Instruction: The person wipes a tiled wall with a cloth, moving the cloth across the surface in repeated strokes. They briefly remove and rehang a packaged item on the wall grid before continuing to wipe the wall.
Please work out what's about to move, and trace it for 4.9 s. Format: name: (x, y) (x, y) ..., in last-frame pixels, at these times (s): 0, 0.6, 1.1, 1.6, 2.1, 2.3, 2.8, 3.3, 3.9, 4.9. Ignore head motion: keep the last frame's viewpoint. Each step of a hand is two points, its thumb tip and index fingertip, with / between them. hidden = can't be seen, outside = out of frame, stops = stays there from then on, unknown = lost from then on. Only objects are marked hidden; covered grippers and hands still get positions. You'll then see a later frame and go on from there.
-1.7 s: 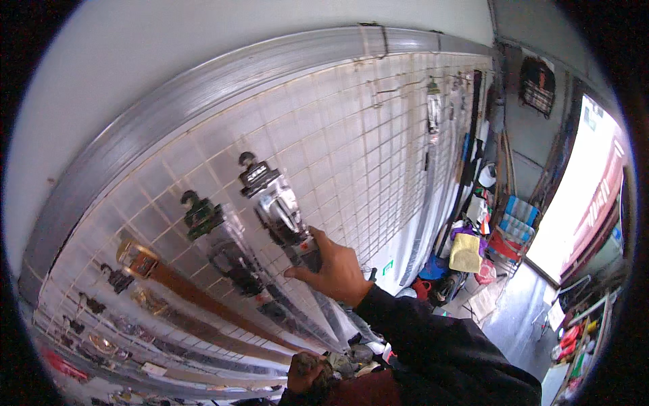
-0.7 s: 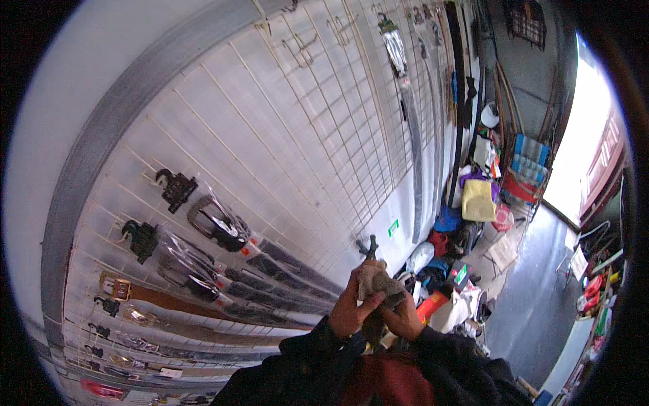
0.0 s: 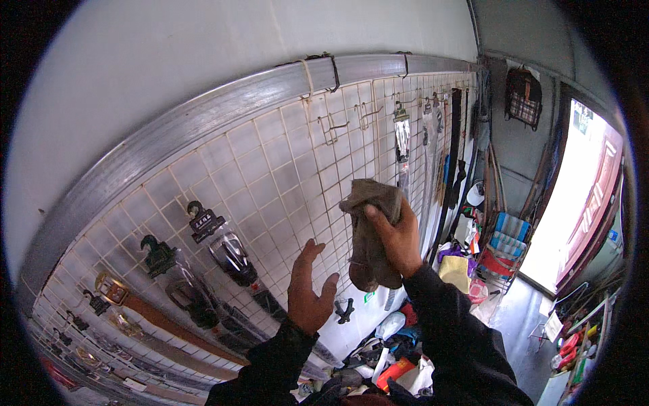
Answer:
gray-brown cleaning cloth: (371, 231) (356, 171) (383, 200) (357, 332) (352, 316) (351, 322) (370, 324) (357, 334) (394, 337) (368, 334)
metal wire display hook: (332, 127) hidden hidden hidden hidden hidden hidden hidden (376, 329) hidden
left hand: (332, 277)/(319, 246) (341, 354)/(340, 339) (328, 356)/(328, 344) (329, 314)/(345, 310) (338, 323)/(345, 307) (339, 321)/(347, 308) (355, 342)/(351, 320) (348, 340)/(346, 339) (358, 343)/(359, 344) (369, 349)/(370, 345)
right hand: (372, 210)/(374, 200) (342, 126)/(349, 120) (391, 166)/(394, 151) (367, 330)/(367, 318) (361, 329)/(346, 320) (344, 342)/(353, 312) (365, 327)/(365, 318) (352, 342)/(356, 326) (413, 327)/(406, 322) (363, 341)/(366, 332)

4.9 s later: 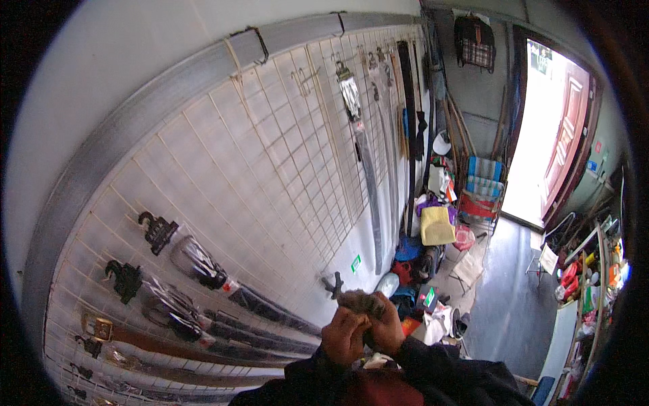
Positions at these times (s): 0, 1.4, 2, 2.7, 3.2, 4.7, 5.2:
gray-brown cleaning cloth: (361, 304) (368, 314) (371, 255) (233, 45) (255, 27) (232, 80) (344, 66)
metal wire display hook: hidden hidden (352, 322) hidden hidden (323, 341) (321, 343)
left hand: (365, 321)/(365, 316) (361, 329)/(363, 314) (345, 331)/(347, 334) (309, 342)/(311, 350) (313, 343)/(312, 345) (324, 353)/(320, 355) (322, 358)/(315, 352)
right hand: (357, 314)/(358, 303) (366, 313)/(361, 303) (387, 236)/(376, 226) (236, 84)/(226, 42) (245, 22)/(252, 21) (202, 129)/(186, 97) (340, 11)/(338, 17)

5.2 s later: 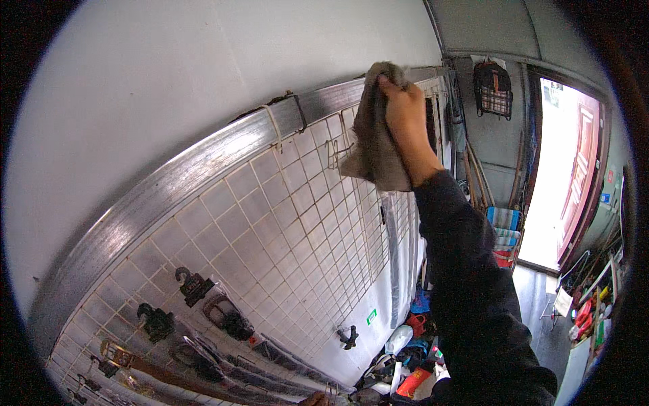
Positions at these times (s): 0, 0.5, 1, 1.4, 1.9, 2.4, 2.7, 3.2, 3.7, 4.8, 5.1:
gray-brown cleaning cloth: (375, 137) (345, 124) (336, 130) (332, 133) (338, 160) (382, 139) (318, 168) (309, 169) (298, 183) (307, 202) (308, 199)
metal wire display hook: (332, 391) (330, 389) (338, 389) (343, 387) (342, 383) (343, 382) (335, 388) (334, 393) (333, 396) (329, 403) (327, 401)
left hand: (330, 405)/(324, 399) (328, 404)/(324, 393) (329, 397)/(328, 399) (335, 390)/(332, 394) (333, 388)/(333, 391) (345, 398)/(339, 389) (328, 393)/(333, 400) (327, 397)/(324, 393) (327, 400)/(332, 400) (320, 405)/outside outside
right hand: (374, 80)/(371, 85) (332, 150)/(333, 119) (335, 145)/(332, 124) (322, 170)/(306, 141) (338, 131)/(338, 124) (410, 116)/(400, 112) (321, 149)/(320, 122) (312, 177)/(298, 139) (314, 176)/(291, 145) (305, 156)/(310, 138) (295, 146)/(313, 127)

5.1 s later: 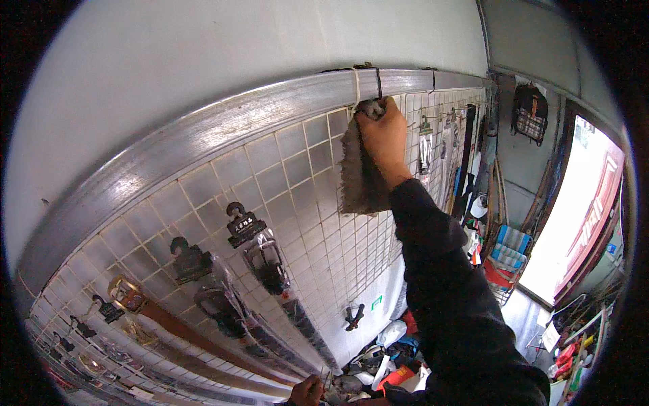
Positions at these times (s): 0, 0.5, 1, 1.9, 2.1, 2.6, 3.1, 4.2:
gray-brown cleaning cloth: (360, 167) (363, 192) (370, 197) (367, 192) (380, 168) (371, 170) (358, 195) (366, 230)
metal wire display hook: (326, 378) (325, 385) (331, 383) (326, 383) (325, 382) (323, 381) (334, 377) (340, 373)
left hand: (319, 383)/(316, 388) (315, 387)/(317, 391) (320, 387)/(319, 393) (318, 384)/(320, 390) (319, 386)/(320, 390) (311, 384)/(316, 391) (324, 383)/(324, 380) (331, 377)/(329, 381)
right hand: (359, 115)/(377, 102) (379, 146)/(387, 142) (372, 151)/(382, 144) (385, 137)/(386, 131) (389, 129)/(397, 115) (375, 140)/(370, 118) (367, 124)/(356, 123) (373, 152)/(363, 148)

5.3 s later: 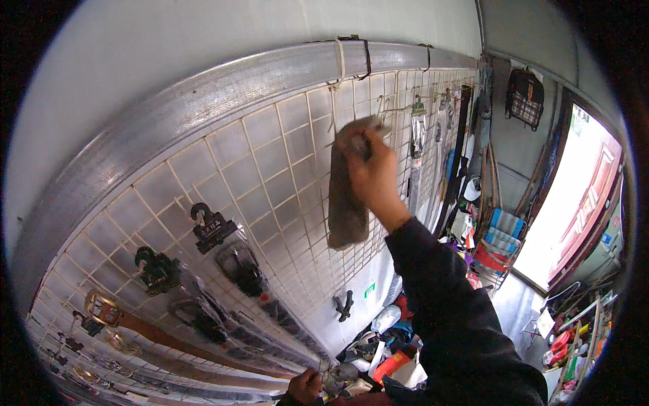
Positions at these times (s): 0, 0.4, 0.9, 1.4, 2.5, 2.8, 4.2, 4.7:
gray-brown cleaning cloth: (347, 185) (351, 191) (357, 172) (360, 171) (361, 156) (343, 158) (361, 168) (360, 157)
right hand: (344, 137)/(349, 131) (351, 146)/(356, 135) (362, 125)/(368, 114) (364, 118)/(366, 106) (353, 99)/(354, 100) (356, 93)/(352, 90) (362, 132)/(358, 111) (354, 143)/(357, 122)

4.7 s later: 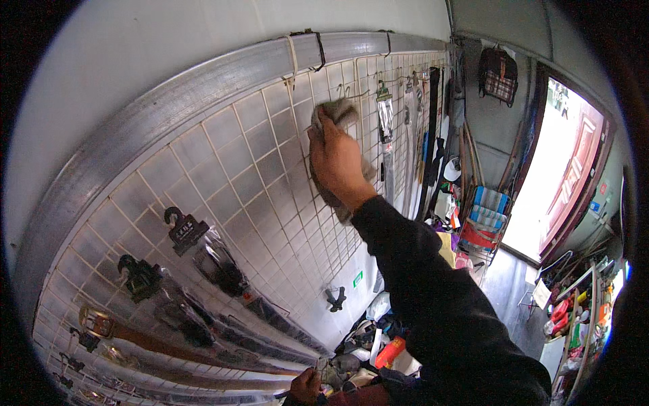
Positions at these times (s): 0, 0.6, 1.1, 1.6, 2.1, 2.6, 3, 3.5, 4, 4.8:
gray-brown cleaning cloth: (327, 147) (345, 154) (328, 183) (333, 206) (336, 228) (320, 190) (312, 206) (327, 212) (362, 350) (390, 338)
metal wire display hook: (322, 369) (321, 369) (325, 365) (325, 369) (322, 374) (319, 372) (330, 364) (333, 361) (334, 370) (363, 348)
left hand: (318, 374)/(315, 381) (319, 374)/(317, 379) (320, 371)/(318, 376) (318, 374)/(319, 379) (320, 380)/(318, 385) (315, 379)/(314, 382) (327, 369)/(327, 370) (332, 369)/(331, 370) (333, 374)/(332, 377) (356, 358)/(358, 345)
right hand: (319, 135)/(321, 114) (332, 123)/(325, 115) (336, 116)/(326, 109) (336, 162)/(341, 135) (332, 212)/(332, 194) (315, 155)/(315, 146) (317, 154)/(311, 146) (334, 166)/(322, 165) (374, 324)/(365, 316) (382, 350)/(377, 332)

